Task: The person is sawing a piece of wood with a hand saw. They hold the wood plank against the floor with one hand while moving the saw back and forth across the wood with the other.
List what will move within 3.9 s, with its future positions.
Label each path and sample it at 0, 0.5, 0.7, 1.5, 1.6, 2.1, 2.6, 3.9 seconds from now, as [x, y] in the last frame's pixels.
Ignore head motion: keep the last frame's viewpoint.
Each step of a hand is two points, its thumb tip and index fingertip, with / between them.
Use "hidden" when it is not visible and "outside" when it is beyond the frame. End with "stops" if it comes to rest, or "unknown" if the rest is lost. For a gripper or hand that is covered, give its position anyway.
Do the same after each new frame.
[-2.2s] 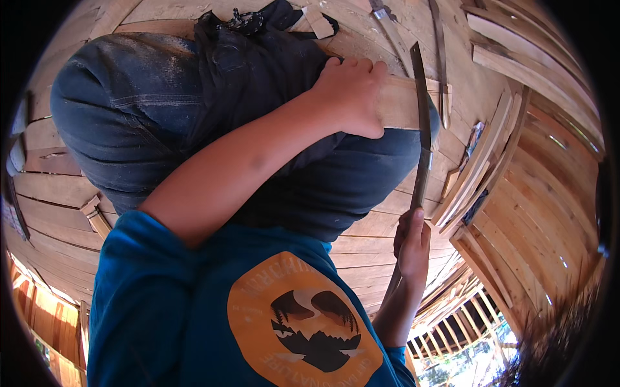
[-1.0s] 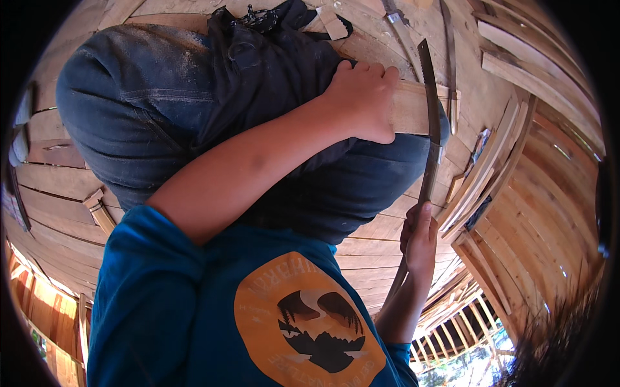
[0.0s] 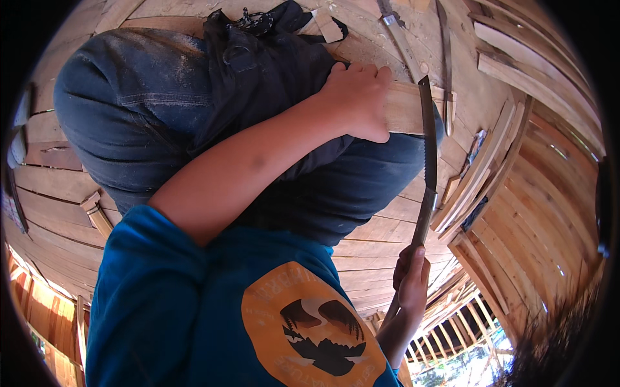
short wooden plank: [404, 108] [403, 113] [404, 111] [406, 116] [404, 116] [404, 105] [407, 120] [386, 102]
long-handled hand saw: [430, 193] [429, 185] [430, 157] [430, 187] [429, 182] [432, 161] [428, 205] [407, 177]
left hand: [371, 127]/[379, 82] [372, 130]/[382, 84] [372, 128]/[380, 83] [373, 132]/[384, 84] [370, 136]/[382, 88] [373, 128]/[379, 83] [375, 135]/[387, 86] [356, 124]/[369, 68]
right hand: [424, 241]/[400, 263] [423, 236]/[401, 260] [425, 212]/[403, 234] [424, 242]/[400, 265] [424, 237]/[402, 260] [425, 219]/[402, 242] [421, 258]/[395, 276] [378, 236]/[365, 251]

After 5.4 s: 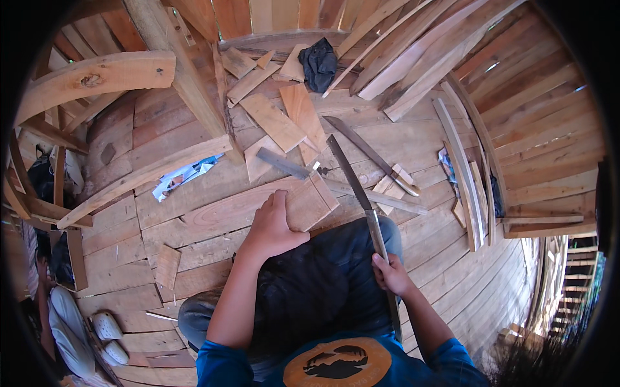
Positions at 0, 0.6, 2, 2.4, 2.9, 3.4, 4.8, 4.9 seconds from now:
short wooden plank: [306, 203] [313, 208] [346, 281] [293, 207] [244, 190] [247, 195] [268, 214] [267, 212]
long-handled hand saw: [371, 215] [363, 216] [271, 246] [325, 249] [323, 176] [335, 195] [337, 209] [340, 209]
left hand: [304, 233]/[285, 193] [315, 242]/[297, 196] [355, 320]/[365, 277] [317, 244]/[270, 201] [273, 223]/[238, 188] [268, 229]/[261, 203] [273, 230]/[283, 219] [274, 230]/[283, 220]
right hand: [374, 253]/[377, 268] [366, 260]/[374, 261] [358, 251]/[356, 259] [357, 280]/[368, 259] [383, 273]/[389, 263] [394, 276]/[406, 270] [415, 275]/[422, 272] [417, 276]/[425, 272]

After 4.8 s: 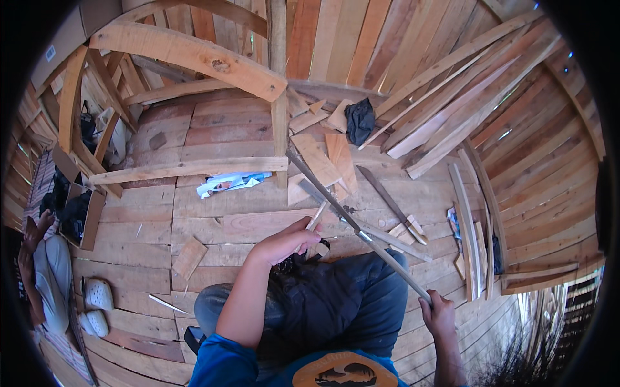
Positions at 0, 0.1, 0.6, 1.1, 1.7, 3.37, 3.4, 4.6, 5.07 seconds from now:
short wooden plank: [314, 222] [314, 220] [324, 233] [326, 232] [326, 231] [335, 222] [335, 221] [355, 256] [363, 275]
long-handled hand saw: [362, 235] [365, 236] [367, 242] [371, 236] [369, 229] [369, 259] [367, 259] [387, 277] [380, 285]
left hand: [317, 234]/[323, 230] [318, 234]/[323, 231] [322, 238]/[332, 248] [310, 231]/[342, 254] [315, 231]/[338, 253] [330, 247]/[313, 206] [330, 246]/[313, 206] [347, 276]/[338, 245] [356, 294]/[346, 269]
right hand: [419, 299]/[426, 297] [421, 300]/[428, 297] [425, 300]/[434, 299] [433, 291]/[441, 289] [438, 285]/[445, 281] [400, 328]/[405, 329] [397, 329]/[402, 331] [397, 334]/[399, 330] [398, 342]/[400, 340]

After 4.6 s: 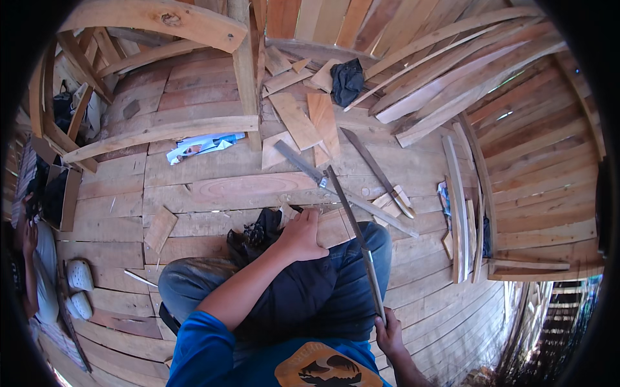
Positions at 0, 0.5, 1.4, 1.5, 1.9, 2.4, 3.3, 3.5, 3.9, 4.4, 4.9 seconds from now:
short wooden plank: [331, 228] [341, 249] [339, 247] [340, 249] [340, 248] [344, 250] [346, 249] [345, 247] [346, 248] [346, 253] [343, 248]
long-handled hand saw: [367, 253] [359, 261] [373, 280] [370, 280] [368, 277] [375, 282] [374, 274] [370, 265] [372, 266] [372, 272] [371, 289]
left hand: [322, 250]/[314, 215] [332, 270]/[323, 241] [331, 269]/[319, 241] [329, 271]/[319, 243] [330, 270]/[320, 243] [332, 270]/[323, 242] [335, 270]/[325, 242] [333, 268]/[324, 241] [334, 270]/[326, 242] [335, 274]/[327, 242] [333, 268]/[322, 238]
right hand: [375, 317]/[377, 312] [376, 326]/[378, 323] [383, 342]/[388, 337] [383, 341]/[388, 336] [384, 339]/[389, 337] [392, 346]/[397, 345] [394, 345]/[400, 344] [389, 336]/[394, 336] [390, 338]/[395, 337] [389, 345]/[395, 344] [391, 357]/[396, 356]

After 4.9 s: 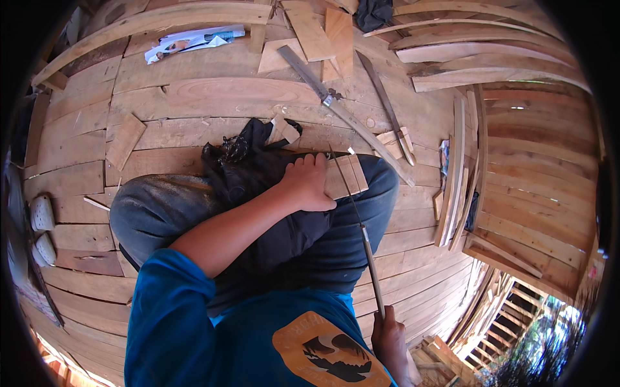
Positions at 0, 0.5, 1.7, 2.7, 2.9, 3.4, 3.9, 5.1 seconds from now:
long-handled hand saw: [364, 232] [370, 208] [367, 215] [374, 236] [368, 199] [374, 232] [379, 223] [380, 217]
right hand: [376, 314]/[381, 314] [377, 297]/[382, 298] [373, 303]/[377, 302] [379, 318]/[385, 318] [374, 297]/[379, 296] [379, 314]/[383, 314] [376, 310]/[380, 310] [381, 310]/[385, 311]

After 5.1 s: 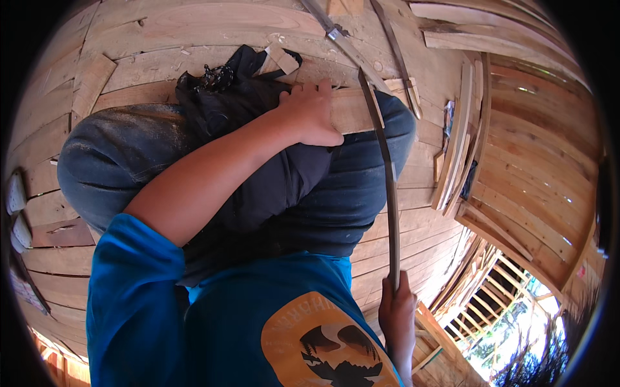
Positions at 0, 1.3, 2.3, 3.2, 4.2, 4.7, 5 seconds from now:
short wooden plank: [350, 110] [359, 117] [359, 116] [349, 104] [343, 98] outside outside
long-handled hand saw: [390, 170] [392, 143] [399, 171] [389, 138] [450, 154] [389, 87] [390, 89]
left hand: [330, 137]/[321, 95] [338, 143]/[329, 98] [337, 142]/[328, 96] [330, 130]/[319, 90] [323, 130]/[312, 71] [322, 41]/[325, 1] [322, 10]/outside
right hand: [386, 279]/[390, 281] [389, 249]/[392, 253] [392, 281]/[395, 282] [392, 256]/[397, 260] [407, 252]/[406, 260] [361, 175]/[364, 184] [363, 175]/[367, 184]

